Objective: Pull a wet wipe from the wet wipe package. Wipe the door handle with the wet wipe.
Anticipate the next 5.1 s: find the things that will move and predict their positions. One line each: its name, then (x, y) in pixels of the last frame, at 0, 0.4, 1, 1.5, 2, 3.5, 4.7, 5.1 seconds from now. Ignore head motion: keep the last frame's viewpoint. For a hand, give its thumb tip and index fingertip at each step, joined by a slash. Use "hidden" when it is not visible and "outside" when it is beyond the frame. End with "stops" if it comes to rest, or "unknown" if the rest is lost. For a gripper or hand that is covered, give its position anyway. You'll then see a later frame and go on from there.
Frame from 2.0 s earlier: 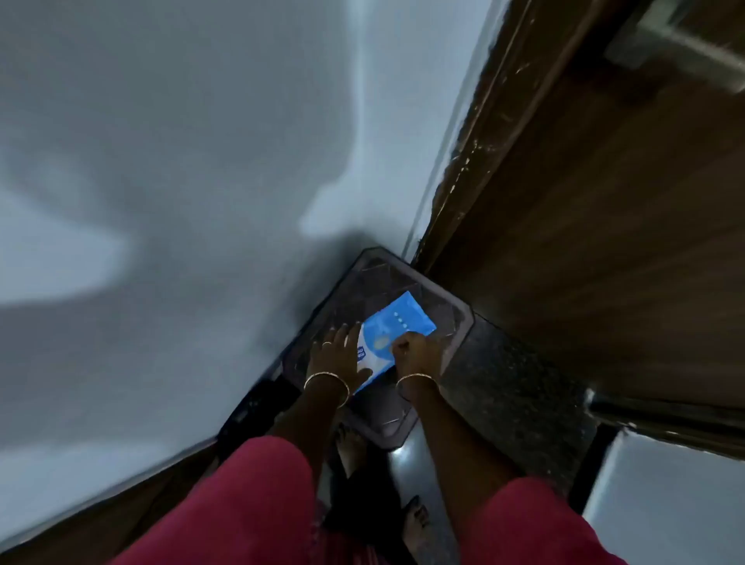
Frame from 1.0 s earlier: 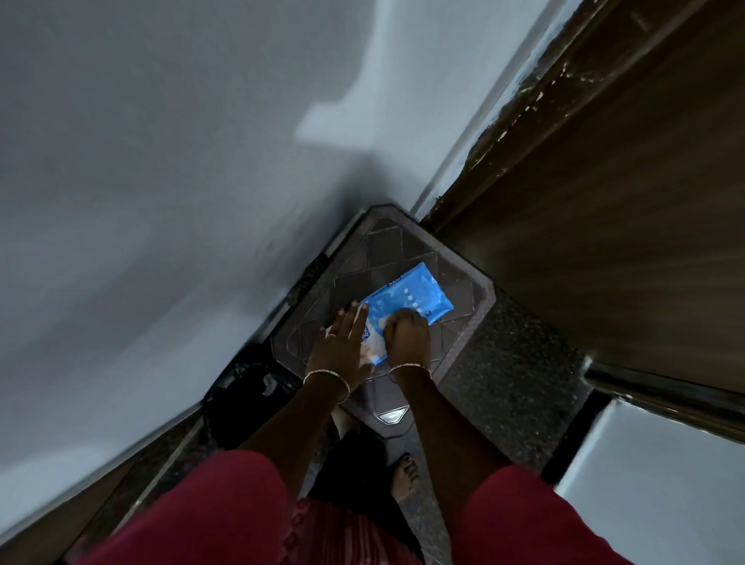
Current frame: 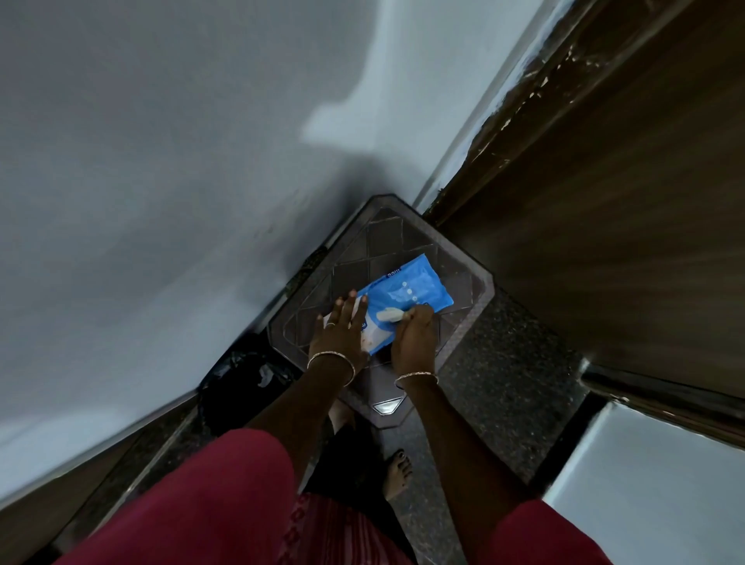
blue and white wet wipe package: (389, 305) (388, 304) (388, 305) (387, 303) (389, 303) (600, 356) stops
white wet wipe: (390, 315) (395, 312) (390, 311) (403, 296) (416, 295) outside outside outside
left hand: (368, 351)/(362, 295) (372, 354)/(370, 295) (369, 353)/(373, 303) (367, 353)/(381, 299) (368, 350)/(385, 306) outside outside outside
right hand: (407, 315)/(410, 317) (397, 310)/(410, 308) (408, 309)/(408, 311) (420, 296)/(425, 298) (428, 293)/(429, 284) outside outside outside

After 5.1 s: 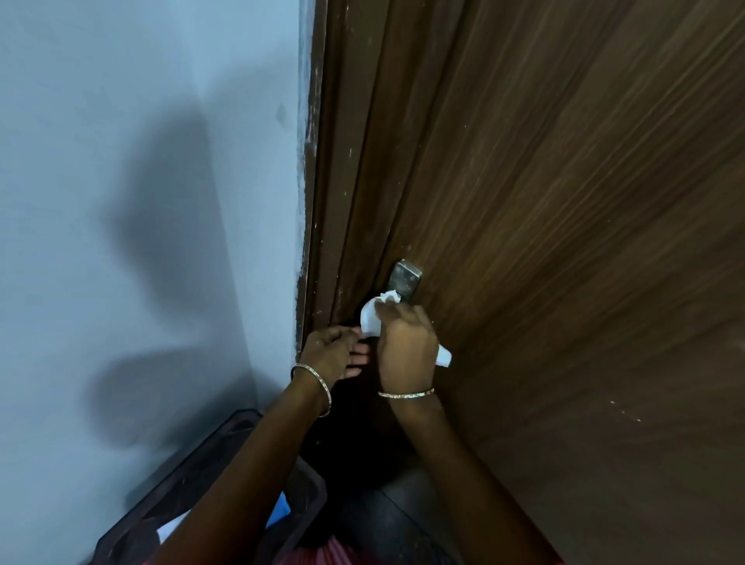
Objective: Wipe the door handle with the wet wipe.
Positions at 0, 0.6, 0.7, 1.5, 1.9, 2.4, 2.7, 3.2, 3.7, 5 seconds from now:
white wet wipe: (378, 316) (379, 310) (386, 312) (408, 329) (412, 346) (424, 359) (406, 341) (423, 356) (424, 363) (387, 317)
left hand: (357, 328)/(367, 334) (364, 324)/(374, 330) (366, 319)/(374, 328) (366, 327)/(372, 331) (372, 330)/(378, 334) (374, 321)/(378, 330) (371, 327)/(377, 335) (371, 333)/(377, 341) (405, 327)/(407, 350) (391, 329)/(372, 299)
right hand: (378, 331)/(373, 314) (381, 333)/(378, 309) (394, 335)/(388, 314) (421, 342)/(415, 327) (405, 321)/(398, 326) (420, 335)/(411, 340) (397, 321)/(390, 324) (414, 333)/(406, 339) (417, 339)/(412, 339) (451, 336)/(426, 331)

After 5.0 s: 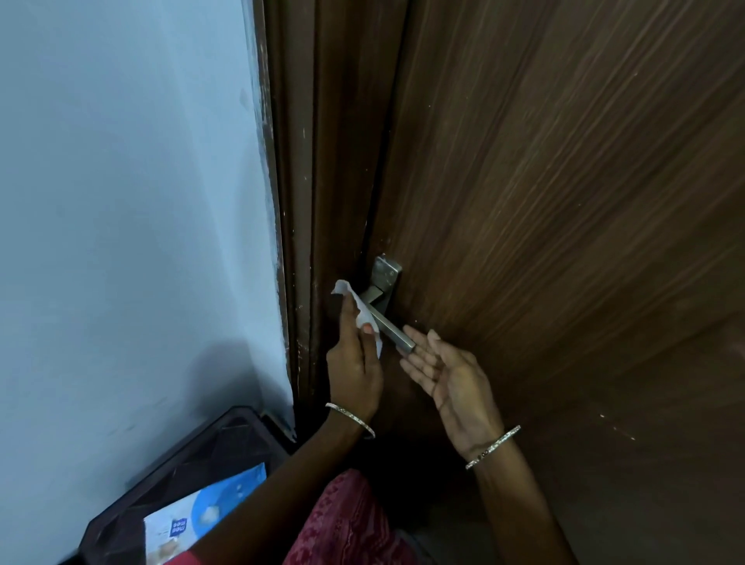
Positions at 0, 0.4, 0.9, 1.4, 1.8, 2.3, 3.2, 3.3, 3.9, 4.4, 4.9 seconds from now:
white wet wipe: (361, 312) (381, 334) (364, 312) (364, 326) (370, 328) (360, 296) (359, 270) (361, 256) (372, 263) (377, 269) (378, 267)
left hand: (364, 324)/(346, 293) (410, 386)/(392, 327) (349, 325)/(360, 284) (352, 280)/(361, 314) (363, 294)/(371, 298) (369, 283)/(364, 285) (363, 268)/(366, 260) (361, 245)/(361, 231) (378, 302)/(397, 264) (373, 271)/(375, 246) (386, 279)/(379, 255)

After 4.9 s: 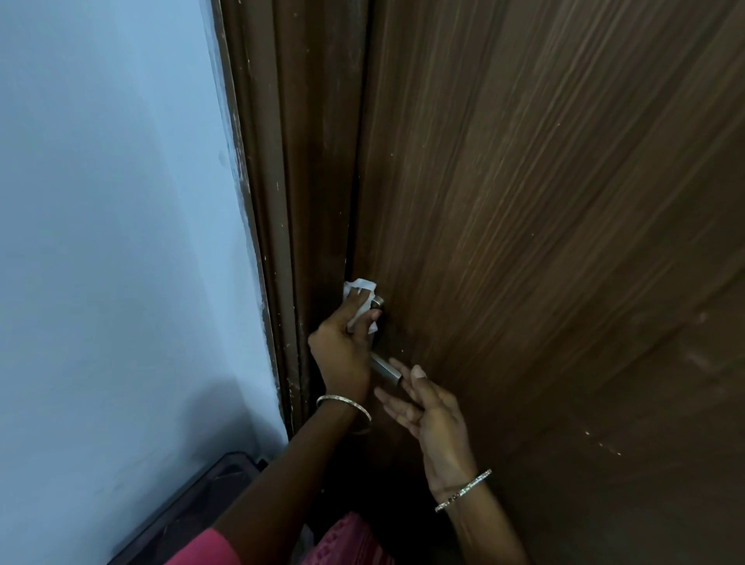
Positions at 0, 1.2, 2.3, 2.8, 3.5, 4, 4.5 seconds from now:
white wet wipe: (361, 302) (353, 313) (352, 355) (354, 353) (357, 352) (368, 365) (363, 365)
left hand: (369, 313)/(361, 290) (374, 326)/(359, 302) (347, 332)/(352, 335) unknown

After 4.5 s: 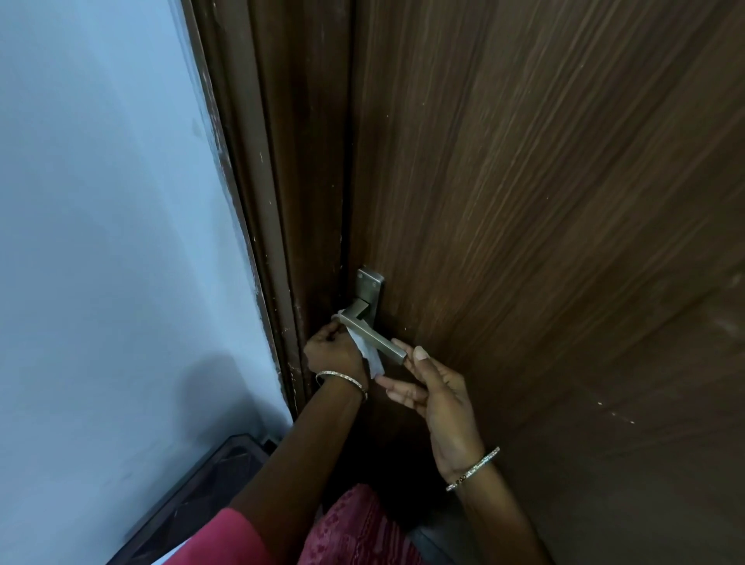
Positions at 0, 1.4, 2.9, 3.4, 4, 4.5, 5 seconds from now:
white wet wipe: (364, 345) (346, 307) (339, 321) (363, 332) (359, 333) (337, 306) (353, 306)
left hand: (344, 325)/(344, 324) (346, 306)/(349, 298) (342, 311)/(336, 309) (358, 319)/(356, 317) (375, 319)/(370, 345) (341, 314)/(326, 312) (340, 326)/(340, 299)

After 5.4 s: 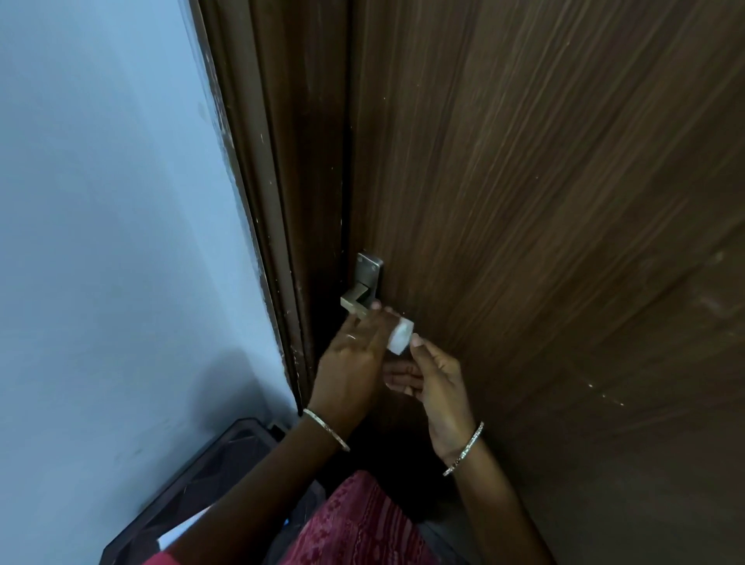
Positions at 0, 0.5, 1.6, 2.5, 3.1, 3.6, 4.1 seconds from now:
white wet wipe: (399, 335) (381, 322) (383, 352) (350, 294) (379, 298) (366, 251) (351, 270)
left hand: (385, 347)/(393, 314) (361, 328)/(375, 299) (369, 352)/(375, 332) (327, 309)/(346, 285) (380, 295)/(374, 296) (354, 250)/(357, 240) (345, 275)/(349, 272)
right hand: (414, 337)/(389, 337) (418, 332)/(392, 330) (383, 338)/(382, 319) (396, 351)/(394, 326) (404, 344)/(397, 326) (407, 338)/(398, 325) (406, 337)/(396, 325)

